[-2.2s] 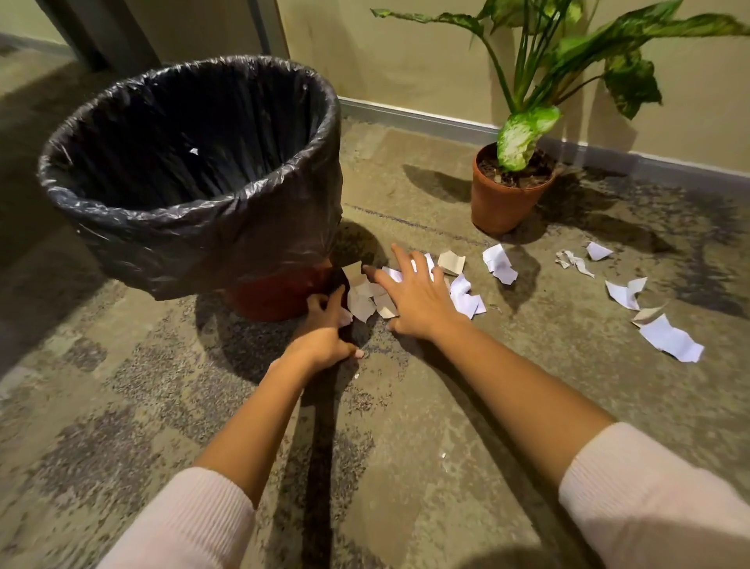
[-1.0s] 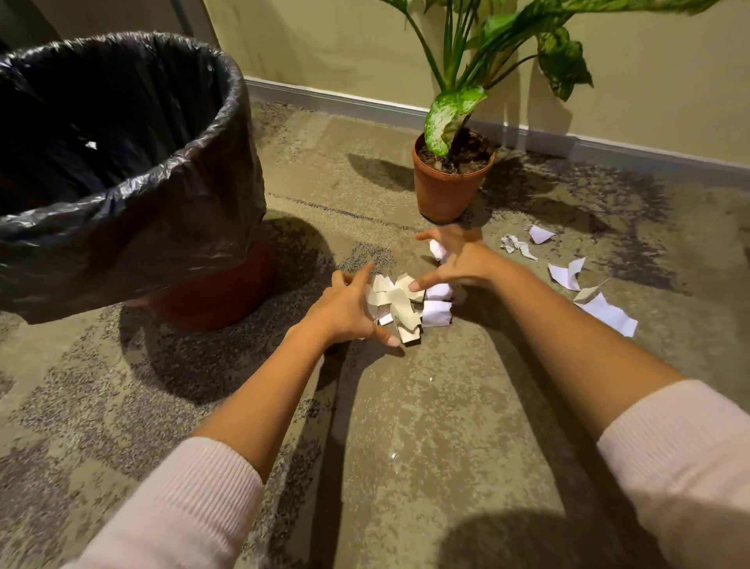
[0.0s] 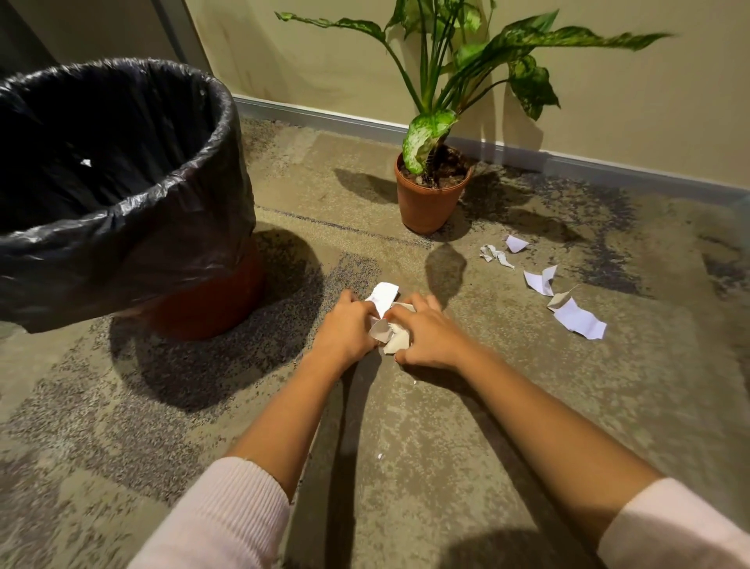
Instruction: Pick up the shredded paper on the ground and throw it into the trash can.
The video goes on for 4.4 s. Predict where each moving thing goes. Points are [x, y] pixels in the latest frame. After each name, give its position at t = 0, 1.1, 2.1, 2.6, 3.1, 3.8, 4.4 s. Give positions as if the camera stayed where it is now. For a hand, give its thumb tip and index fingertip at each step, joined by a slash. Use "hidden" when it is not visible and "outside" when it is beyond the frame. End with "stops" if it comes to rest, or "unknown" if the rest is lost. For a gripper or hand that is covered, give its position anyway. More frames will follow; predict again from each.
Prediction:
bunch of beige and white paper scraps: [390, 331] [349, 214] [62, 95] hidden hidden hidden hidden
white paper scraps: [382, 297] [396, 342] [396, 342] [396, 342] [396, 342] [405, 342] [390, 329]
square white paper scrap: [410, 315] [410, 315] [410, 315] [410, 315] [410, 315] [436, 366] [441, 349]
left hand: [380, 338]/[375, 320] [290, 201]/[312, 181] [2, 138]/[40, 98] [118, 69]/[147, 55] [368, 310]/[374, 294] [403, 351]/[403, 292] [385, 330]/[381, 313]
right hand: [398, 358]/[386, 320] [387, 253]/[361, 224] [22, 112]/[25, 33] [254, 128]/[239, 102] [453, 332]/[432, 322] [438, 370]/[435, 352] [438, 346]/[438, 342]

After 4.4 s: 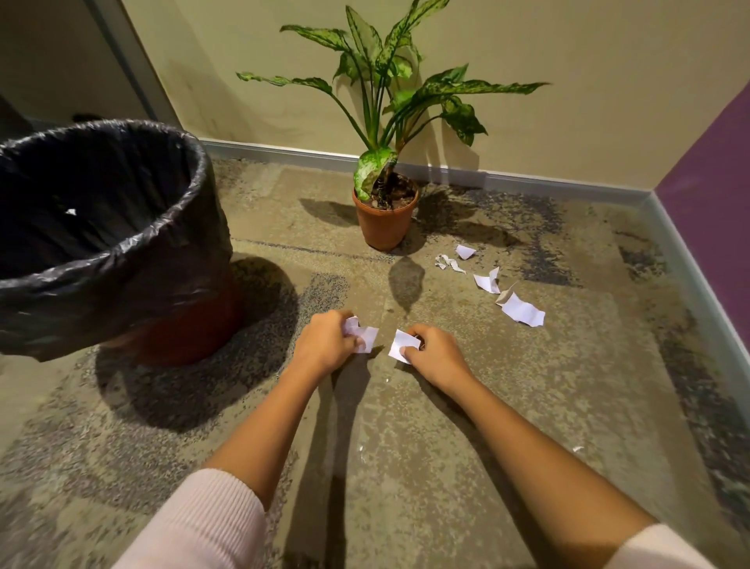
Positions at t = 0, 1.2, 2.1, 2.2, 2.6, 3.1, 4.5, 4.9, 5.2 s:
large white paper scrap: [523, 311] [523, 311] [523, 311] [523, 311] [519, 307] [515, 311] [529, 320] [537, 323] [531, 330]
beige paper scrap: [505, 297] [505, 297] [505, 297] [505, 297] [505, 297] [508, 299] [506, 274] [533, 334] [523, 315]
folded white paper scrap: [487, 282] [487, 282] [487, 282] [487, 282] [487, 282] [495, 288] [444, 289] [430, 305] [419, 312]
small white paper scrap: [465, 251] [465, 251] [465, 251] [465, 251] [465, 251] [465, 251] [522, 274] hidden hidden
thin paper shreds: [449, 263] [449, 263] [449, 263] [449, 263] [449, 263] [449, 263] [455, 275] [442, 305] [432, 313]
left hand: [356, 336]/[351, 322] [57, 198]/[42, 169] [428, 325]/[427, 315] [436, 331]/[435, 320] [469, 308]/[463, 295] [481, 294]/[503, 275] [440, 286]/[446, 278] [423, 311]/[427, 301] [408, 314]/[408, 313]
right hand: [404, 345]/[404, 342] [111, 179]/[99, 161] [494, 314]/[488, 302] [515, 323]/[508, 307] [527, 313]/[528, 283] [511, 311]/[502, 290] [520, 276]/[508, 270] [529, 320]/[537, 296] [520, 331]/[531, 328]

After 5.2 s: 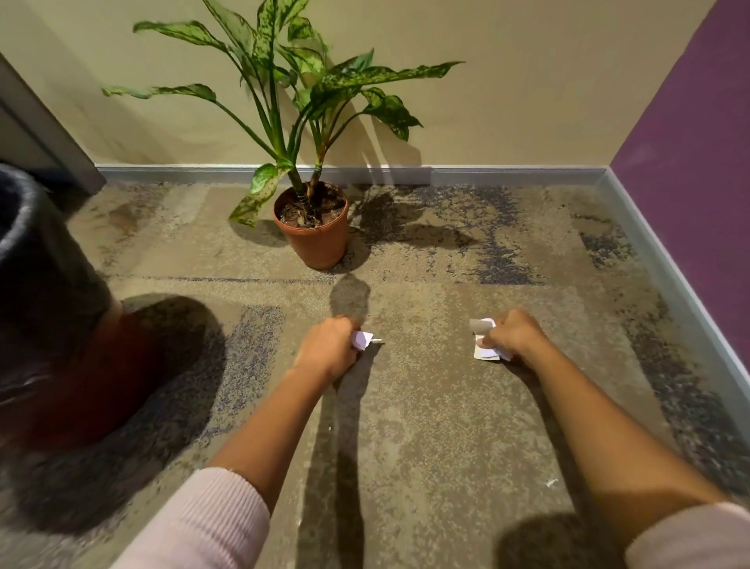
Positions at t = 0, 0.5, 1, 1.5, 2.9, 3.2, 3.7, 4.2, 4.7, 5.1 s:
large white paper scrap: [489, 344] [396, 349] [33, 266] outside hidden hidden hidden hidden hidden hidden
beige paper scrap: [480, 326] [389, 328] [42, 226] outside hidden hidden hidden hidden hidden hidden
folded white paper scrap: [361, 340] [269, 334] [4, 265] outside hidden hidden hidden hidden hidden hidden
thin paper shreds: [376, 340] [287, 328] hidden hidden hidden hidden hidden hidden hidden hidden
left hand: [349, 345]/[349, 343] [259, 344]/[263, 337] outside outside [192, 464]/[190, 449] [194, 472]/[194, 461] [194, 476]/[189, 484] [297, 535]/[291, 525] [306, 523]/[296, 520] [269, 514]/[263, 524]
right hand: [479, 344]/[492, 339] [386, 346]/[395, 343] [39, 262]/[32, 246] outside [298, 392]/[292, 390] [330, 416]/[323, 415] [336, 428]/[331, 425] [343, 430]/[338, 420] [340, 457]/[338, 460] [313, 515]/[310, 516]

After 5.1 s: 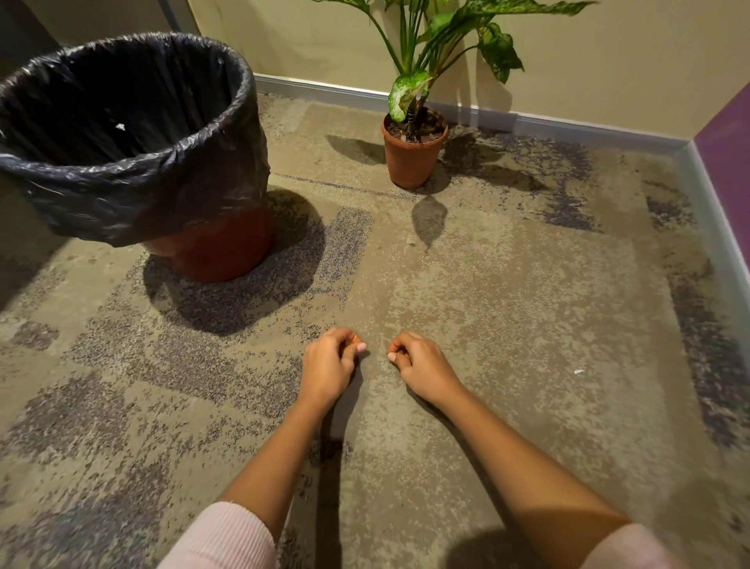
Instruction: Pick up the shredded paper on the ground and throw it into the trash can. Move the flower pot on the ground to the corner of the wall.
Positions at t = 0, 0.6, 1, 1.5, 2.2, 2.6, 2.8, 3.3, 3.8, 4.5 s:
left hand: [363, 343]/[358, 349] [361, 349]/[354, 351] [370, 349]/[360, 353] [409, 346]/[402, 348] [493, 358]/[492, 356] [465, 344]/[465, 344] [433, 319]/[431, 319] [227, 87]/[232, 90] [98, 67]/[108, 69] [249, 75]/[240, 83]
right hand: [394, 352]/[391, 354] [385, 364]/[380, 359] [396, 366]/[383, 354] [500, 349]/[497, 344] [587, 372]/[580, 361] [581, 374]/[576, 364] [529, 331]/[523, 327] [279, 122]/[278, 124] [171, 80]/[159, 72] [273, 93]/[265, 92]

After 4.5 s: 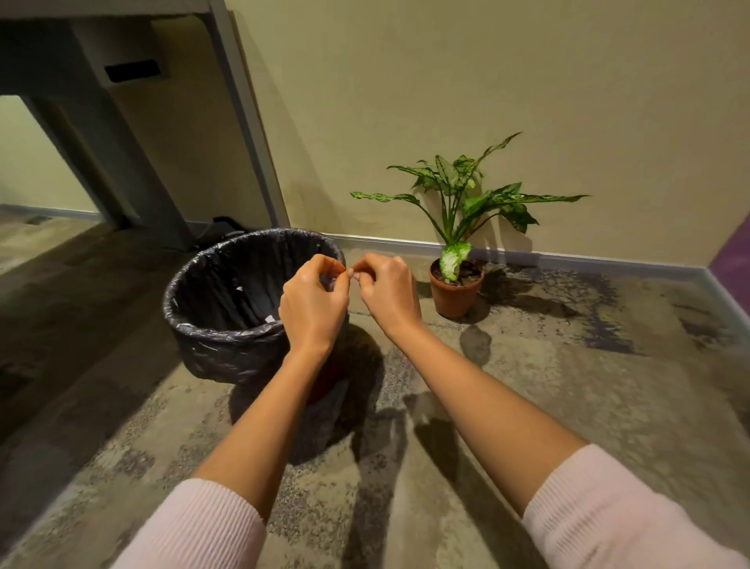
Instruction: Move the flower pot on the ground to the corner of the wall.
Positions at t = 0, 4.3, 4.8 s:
leafy plant in terracotta pot: [456, 289] [677, 300] [682, 301]
right hand: [366, 276]/[360, 275] [715, 307]/[709, 312] [716, 312]/[710, 317]

